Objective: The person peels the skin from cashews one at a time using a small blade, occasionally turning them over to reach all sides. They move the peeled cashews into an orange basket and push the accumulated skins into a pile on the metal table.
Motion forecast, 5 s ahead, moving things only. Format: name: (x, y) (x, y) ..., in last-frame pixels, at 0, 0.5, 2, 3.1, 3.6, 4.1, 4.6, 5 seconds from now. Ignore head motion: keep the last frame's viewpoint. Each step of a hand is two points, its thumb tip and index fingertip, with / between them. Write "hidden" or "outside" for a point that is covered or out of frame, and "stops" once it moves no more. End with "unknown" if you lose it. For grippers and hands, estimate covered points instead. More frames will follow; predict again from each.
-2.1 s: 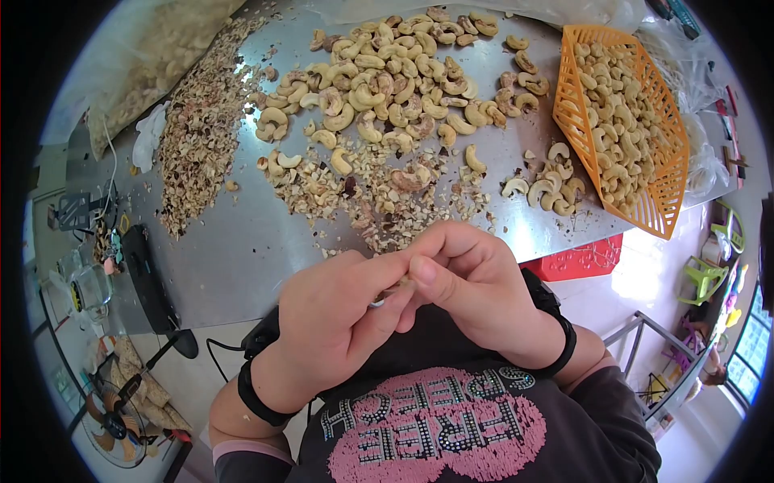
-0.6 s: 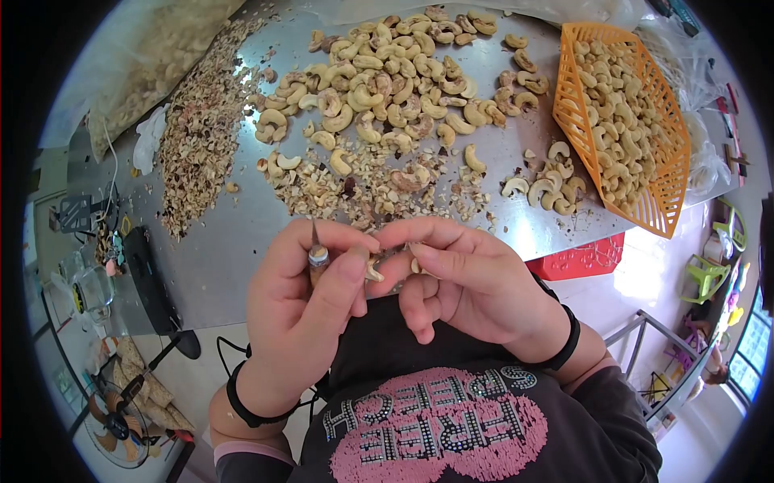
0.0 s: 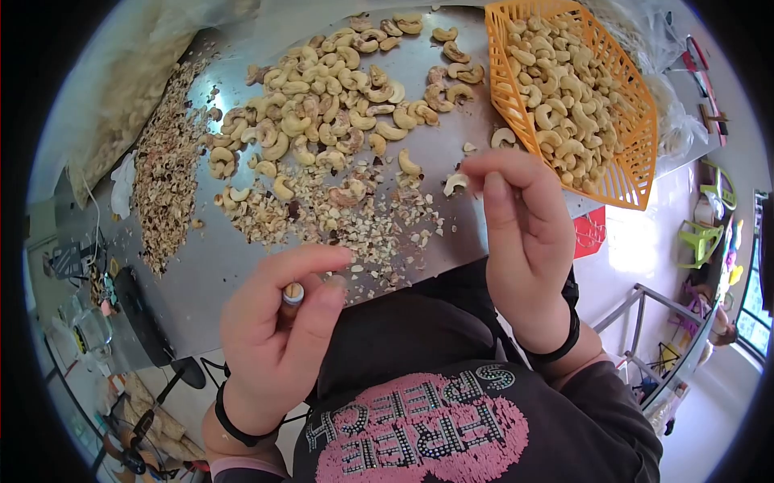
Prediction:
small wooden-handled blade: (293, 296) (240, 277) (264, 200) (332, 274) (330, 270) (339, 278) (309, 268) (316, 272)
whole pale cashew: (282, 188) (282, 188) (282, 198) (370, 250) (372, 255) (369, 257) (355, 275) (370, 278)
left hand: (329, 288)/(333, 254) (270, 271)/(271, 242) (279, 208)/(270, 190) (325, 285)/(341, 232) (328, 283)/(343, 239) (336, 290)/(348, 241) (331, 283)/(335, 256) (341, 284)/(340, 262)
right hand: (482, 186)/(467, 171) (399, 273)/(394, 252) (369, 289)/(363, 276) (379, 269)/(370, 232) (386, 269)/(368, 230) (386, 272)/(381, 236) (378, 293)/(371, 267) (383, 291)/(376, 259)

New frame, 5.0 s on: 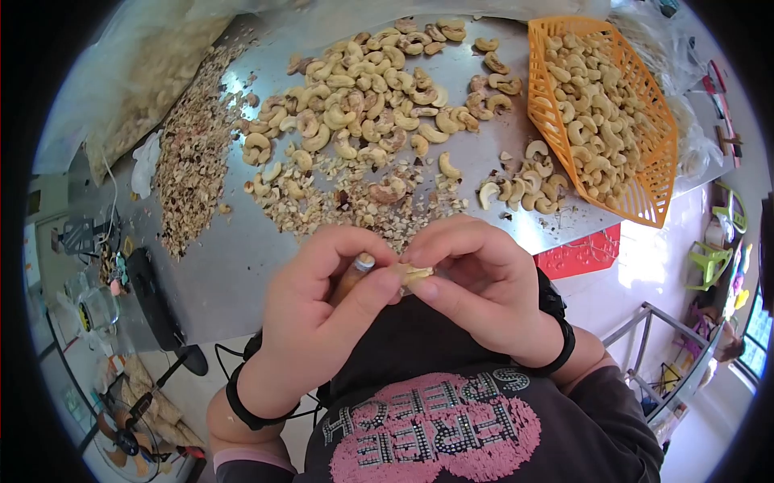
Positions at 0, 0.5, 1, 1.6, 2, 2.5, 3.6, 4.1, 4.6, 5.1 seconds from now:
small wooden-handled blade: (362, 264) (315, 250) (237, 145) (252, 131) (259, 131) (242, 153) (281, 197) (250, 177) (329, 250) (216, 191)
whole pale cashew: (415, 274) (648, 176) hidden hidden hidden hidden hidden hidden hidden hidden
white cashew half: (272, 173) (272, 173) (272, 173) (272, 173) (272, 173) hidden (405, 275) (399, 282) (462, 224) (497, 174)
left hand: (387, 278)/(386, 256) (340, 254)/(341, 234) (254, 152)/(251, 134) (264, 139)/(261, 126) (274, 140)/(268, 121) (271, 167)/(261, 157) (308, 216)/(297, 195) (269, 189)/(260, 182) (361, 259)/(360, 242) (238, 193)/(236, 187)
right hand: (428, 287)/(426, 256) (642, 184)/(668, 160) (512, 253)/(523, 221) (468, 262)/(468, 238) (451, 271)/(450, 250) (438, 271)/(440, 254) (403, 266)/(381, 287) (400, 264)/(381, 288) (483, 211)/(461, 219) (506, 202)/(516, 179)

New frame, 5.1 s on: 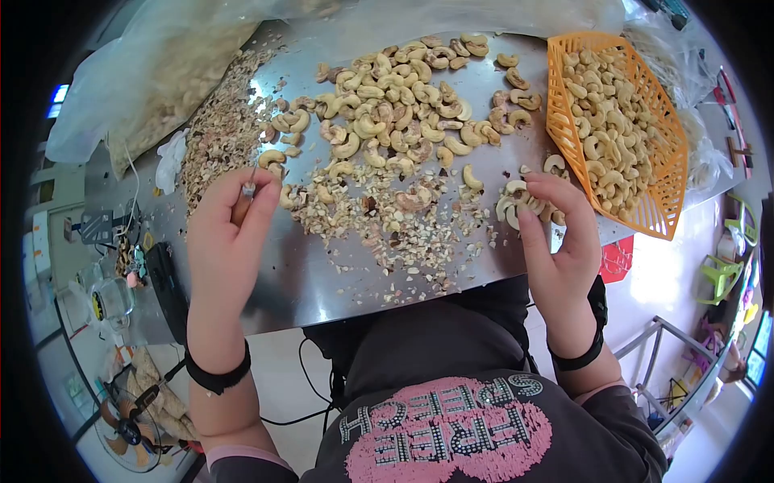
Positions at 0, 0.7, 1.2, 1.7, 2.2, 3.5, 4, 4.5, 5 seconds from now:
small wooden-handled blade: (248, 191) (256, 190) (324, 237) (368, 253) (381, 266) (411, 293) (416, 288) (391, 269) (396, 286)
cream cashew half: (287, 198) (274, 192) (379, 258) (431, 273) (439, 261) (445, 279) (438, 279) (448, 264) (472, 245)
left hand: (270, 194)/(268, 188) (275, 201)/(267, 179) (366, 245)/(361, 232) (413, 270)/(402, 262) (389, 271)/(406, 252) (412, 308)/(432, 259) (410, 302)/(426, 263) (392, 282)/(408, 238) (403, 295)/(415, 245)
right hand: (525, 213)/(535, 191) (470, 252)/(474, 235) (429, 284)/(431, 260) (426, 288)/(429, 267) (439, 281)/(432, 260) (444, 289)/(456, 273) (434, 296)/(452, 282) (461, 261)/(459, 248) (487, 230)/(470, 225)

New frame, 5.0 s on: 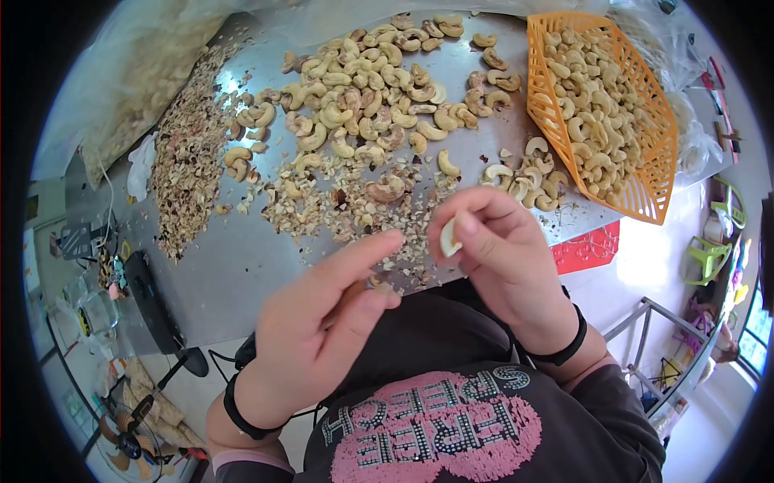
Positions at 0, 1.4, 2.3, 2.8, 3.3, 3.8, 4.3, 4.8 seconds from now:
small wooden-handled blade: (366, 287) (230, 196) (300, 264) (298, 268) (288, 262) (284, 265) (348, 280) (339, 283)
cream cashew half: (449, 238) (492, 205) stops
plump cashew with brown tips: (237, 153) (261, 193) (377, 273) (384, 280) stops
left hand: (375, 297)/(385, 241) (256, 202)/(242, 184) (312, 279)/(354, 240) (329, 294)/(346, 273) (318, 272)/(335, 276) (263, 236)/(349, 242) (346, 293)/(370, 233) (374, 308)/(371, 261)
right hand: (465, 222)/(445, 216) (414, 260)/(412, 238) (407, 283)/(393, 254) (411, 293)/(398, 258) unknown

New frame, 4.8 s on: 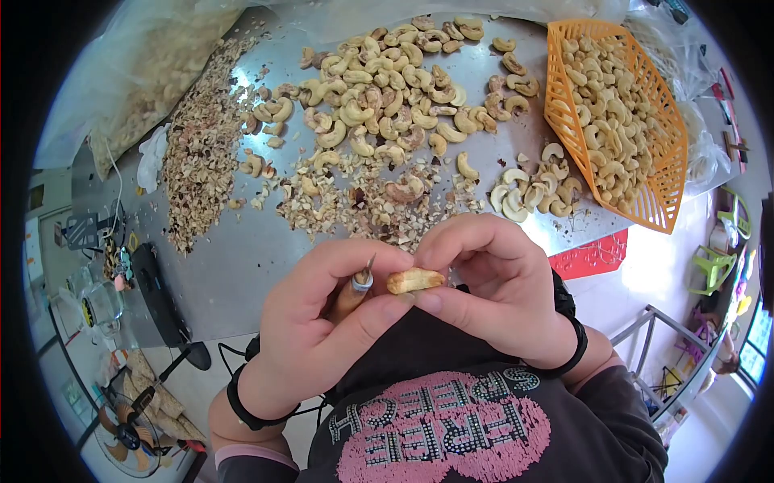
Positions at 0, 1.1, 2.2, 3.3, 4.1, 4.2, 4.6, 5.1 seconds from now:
small wooden-handled blade: (360, 283) (224, 150) (307, 90) (423, 280) (422, 280) (428, 285) stops
cashew with dark specks: hidden hidden hidden (451, 246) (460, 256) (458, 256) (460, 264) (451, 269)
left hand: (395, 308)/(394, 261) (239, 159)/(241, 139) (325, 106)/(314, 84) (418, 295)/(430, 219) (416, 299)/(425, 258) (418, 297)/(430, 256) (421, 298)/(443, 248) (414, 284)/(437, 242)
right hand: (428, 301)/(432, 259) (561, 233)/(571, 209) (492, 255)/(495, 241) (454, 279)/(454, 253) (462, 280)/(463, 231) (461, 281)/(463, 231) (456, 298)/(465, 241) (450, 299)/(463, 246)

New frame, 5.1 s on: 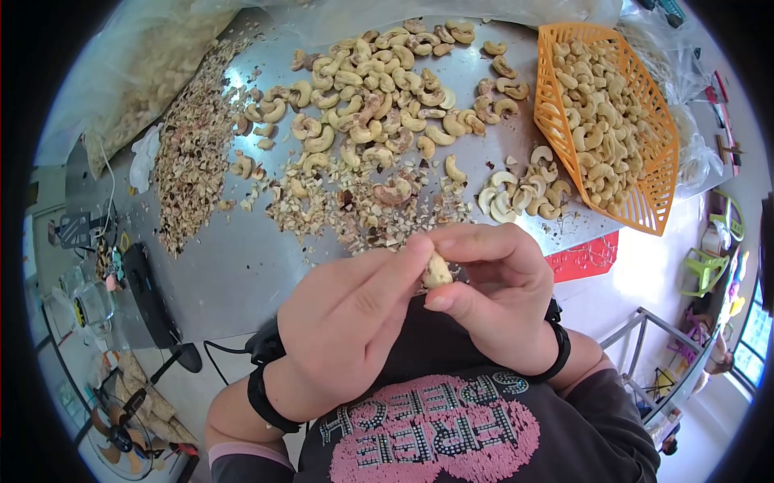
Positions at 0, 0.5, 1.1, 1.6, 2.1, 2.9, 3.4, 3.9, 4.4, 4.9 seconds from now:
small wooden-handled blade: (413, 286) (410, 282) (402, 275) (412, 284) (395, 277) (397, 284) (394, 280) (391, 277) (392, 257) (404, 277)
cashew with dark specks: (437, 270) (439, 264) (435, 263) (436, 273) (432, 269) (422, 273) (416, 279) (424, 264) (425, 246) (431, 253)
left hand: (401, 285)/(422, 243) (406, 295)/(424, 243) (393, 286)/(412, 242) (402, 300)/(425, 254) (391, 294)/(406, 247) (388, 300)/(407, 254) (381, 296)/(403, 260) (385, 292)/(404, 248) (373, 280)/(392, 238) (399, 291)/(409, 232)
right hand: (436, 300)/(449, 247) (441, 300)/(453, 240) (437, 297)/(448, 243) (433, 303)/(444, 252) (433, 300)/(439, 245) (426, 308)/(443, 236) (420, 309)/(435, 239) (434, 291)/(435, 221) (449, 254)/(427, 223) (444, 266)/(434, 225)

